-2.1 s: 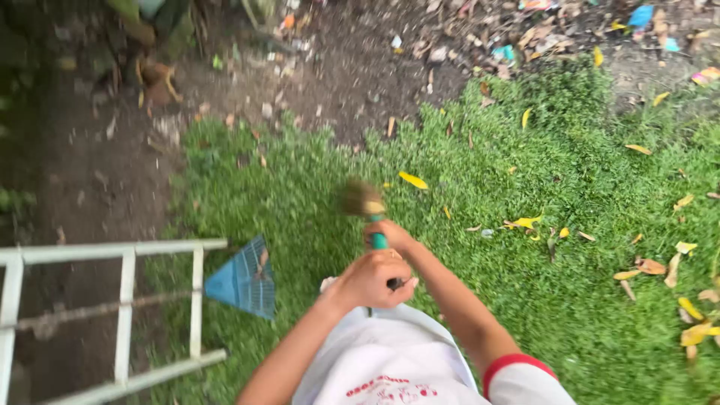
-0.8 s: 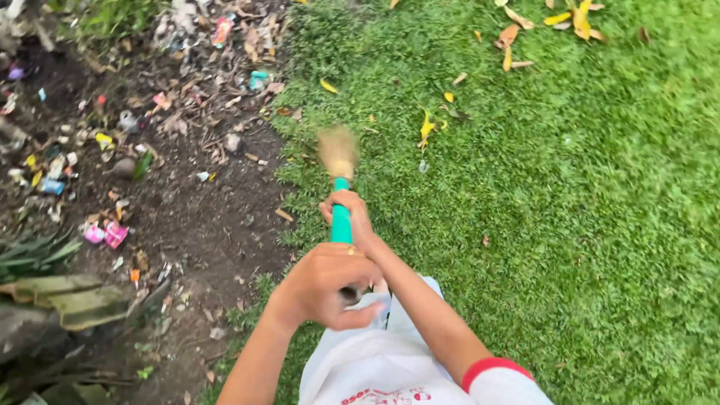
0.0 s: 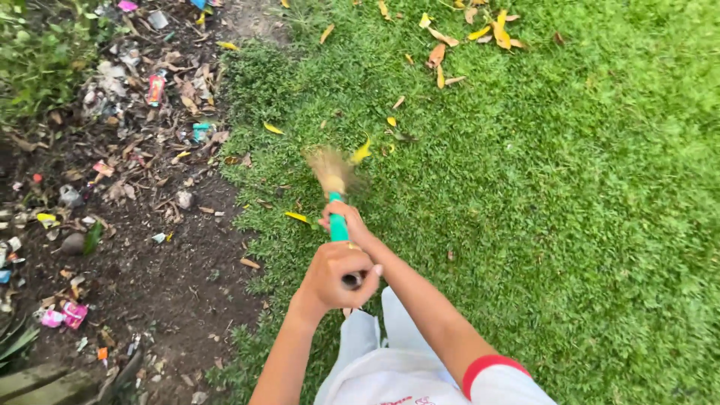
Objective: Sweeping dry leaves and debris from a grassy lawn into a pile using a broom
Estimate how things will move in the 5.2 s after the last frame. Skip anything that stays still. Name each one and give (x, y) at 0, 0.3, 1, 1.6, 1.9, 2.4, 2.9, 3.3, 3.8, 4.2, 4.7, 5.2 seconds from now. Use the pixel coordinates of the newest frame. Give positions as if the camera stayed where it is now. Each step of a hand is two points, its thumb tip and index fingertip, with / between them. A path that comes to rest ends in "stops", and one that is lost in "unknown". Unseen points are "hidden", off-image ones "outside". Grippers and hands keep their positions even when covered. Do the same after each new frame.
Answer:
straw broom with green handle: (338, 214) (367, 205) (367, 179) (449, 164) (350, 76) (396, 40) (325, 23) outside outside outside outside outside
left hand: (379, 266)/(364, 281) (396, 302)/(379, 306) (432, 244)/(417, 245) (436, 164)/(417, 166) (368, 92)/(349, 96) (374, 19)/(349, 23) (376, 51)/(374, 43) outside outside outside outside outside
right hand: (318, 225)/(324, 223) (340, 215)/(346, 211) (340, 189)/(351, 191) (429, 181)/(436, 179) (334, 100)/(339, 105) (380, 76)/(385, 79) (305, 52)/(310, 55) (429, 42)/(433, 36) outside outside (428, 10)/(432, 14) outside

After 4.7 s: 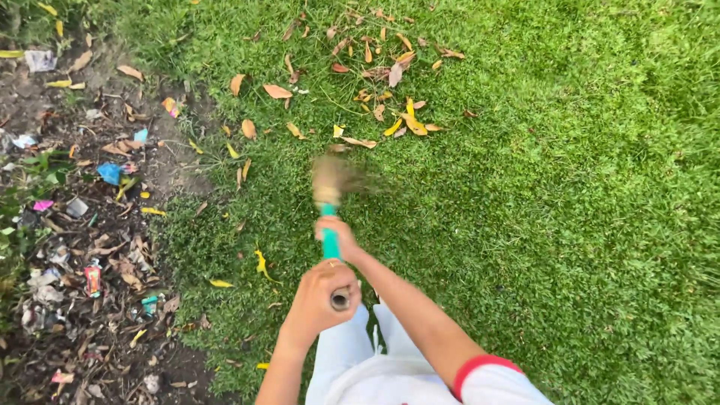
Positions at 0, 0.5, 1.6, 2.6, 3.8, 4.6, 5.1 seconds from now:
straw broom with green handle: (330, 234) (379, 198) (410, 111) (488, 47) (390, 22) (412, 18) outside
left hand: (355, 295)/(349, 302) (369, 247)/(343, 261) (376, 113)/(357, 115) (477, 12)/(454, 13) (440, 10)/(426, 2) (440, 13)/(431, 5) outside
right hand: (318, 227)/(324, 228) (365, 207)/(369, 208) (400, 141)/(404, 136) (463, 93)/(464, 87) (372, 59)/(371, 64) (393, 52)/(399, 54) outside

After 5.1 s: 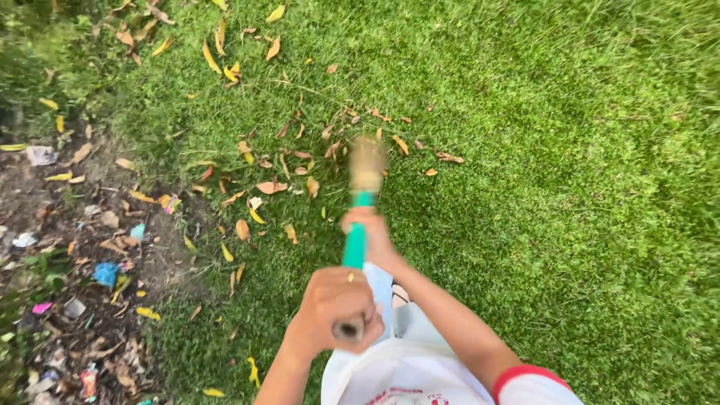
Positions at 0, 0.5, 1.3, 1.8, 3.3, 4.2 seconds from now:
straw broom with green handle: (359, 226) (353, 180) (382, 156) (346, 100) (254, 145) (178, 193)
left hand: (384, 303)/(363, 316) (382, 205)/(372, 205) (366, 160)/(345, 162) (391, 138)/(379, 137) (304, 159)/(297, 158) (225, 210)/(210, 219)
right hand: (341, 226)/(348, 235) (361, 192)/(359, 184) (370, 186)/(375, 176) (334, 128)/(342, 132) (252, 160)/(264, 161) (189, 218)/(200, 210)

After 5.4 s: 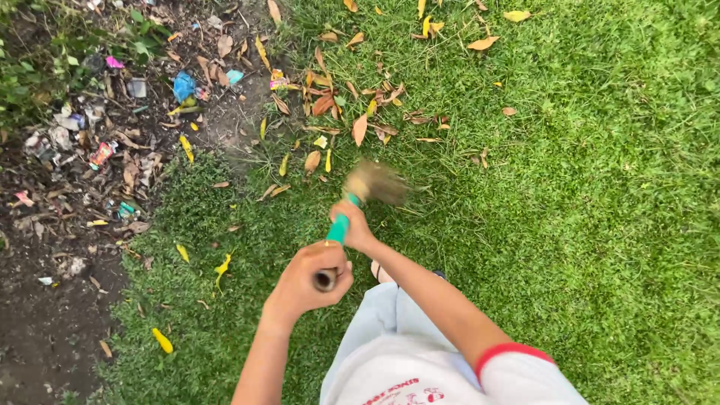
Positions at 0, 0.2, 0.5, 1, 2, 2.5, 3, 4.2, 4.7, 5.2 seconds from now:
straw broom with green handle: (342, 220) (317, 196) (315, 234) (279, 227) (419, 161) (584, 167) (503, 131) (579, 67) (596, 37) outside
left hand: (346, 273)/(332, 286) (348, 283)/(346, 297) (286, 320)/(263, 346) (332, 303)/(318, 313) (489, 231)/(487, 230) (626, 193)/(598, 196) (591, 181)/(588, 177) (695, 124)/(687, 114) outside outside
right hand: (332, 224)/(333, 222) (306, 186)/(308, 201) (309, 240)/(306, 235) (264, 213)/(284, 221) (392, 157)/(390, 164) (522, 181)/(529, 178) (445, 154)/(456, 147) (507, 95)/(522, 92) (534, 85)/(540, 74) outside

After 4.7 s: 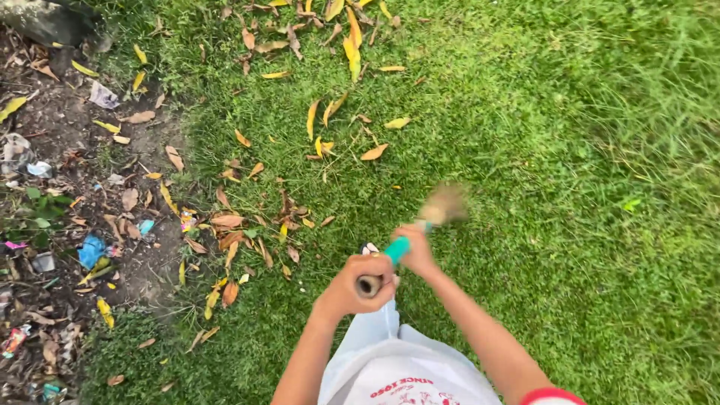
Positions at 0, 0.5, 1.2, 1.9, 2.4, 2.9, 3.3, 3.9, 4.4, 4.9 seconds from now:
straw broom with green handle: (403, 243) (311, 168) (312, 139) (393, 87) (408, 44) (347, 43) outside outside outside outside
left hand: (397, 284)/(379, 289) (344, 218)/(334, 223) (369, 184)/(370, 180) (429, 84)/(415, 93) (460, 22)/(441, 40) (383, 3)/(370, 6) outside outside outside outside
right hand: (388, 247)/(391, 236) (300, 183)/(306, 191) (297, 155)/(308, 168) (376, 122)/(379, 121) (382, 101)/(387, 90) (339, 93)/(339, 81) outside outside/(321, 2) outside outside

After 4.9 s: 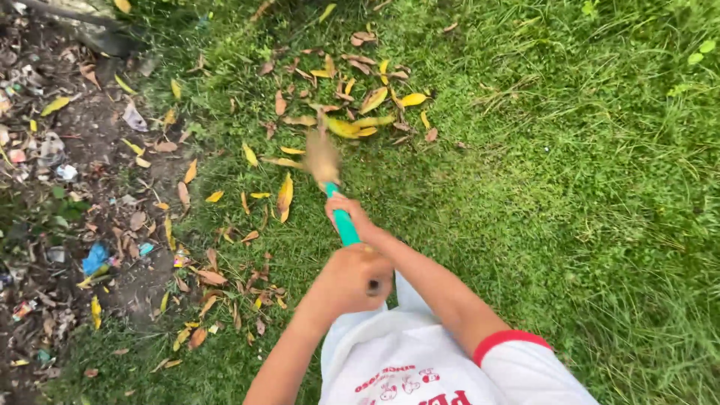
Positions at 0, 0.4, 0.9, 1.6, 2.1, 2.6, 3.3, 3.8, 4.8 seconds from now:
straw broom with green handle: (341, 215) (398, 196) (322, 149) (400, 100) (313, 37) (395, 45) (407, 23) outside outside
left hand: (384, 283)/(376, 283) (398, 262)/(374, 272) (351, 180)/(334, 188) (375, 103)/(350, 108) (384, 30)/(359, 41) (406, 38)/(389, 44) outside outside/(402, 1) outside
right hand: (324, 213)/(336, 226) (378, 199)/(389, 202) (315, 162)/(325, 169) (395, 134)/(398, 130) (302, 84)/(312, 87) (381, 84)/(390, 82) (391, 84)/(396, 74) (305, 29)/(320, 38) (332, 14)/(340, 7)

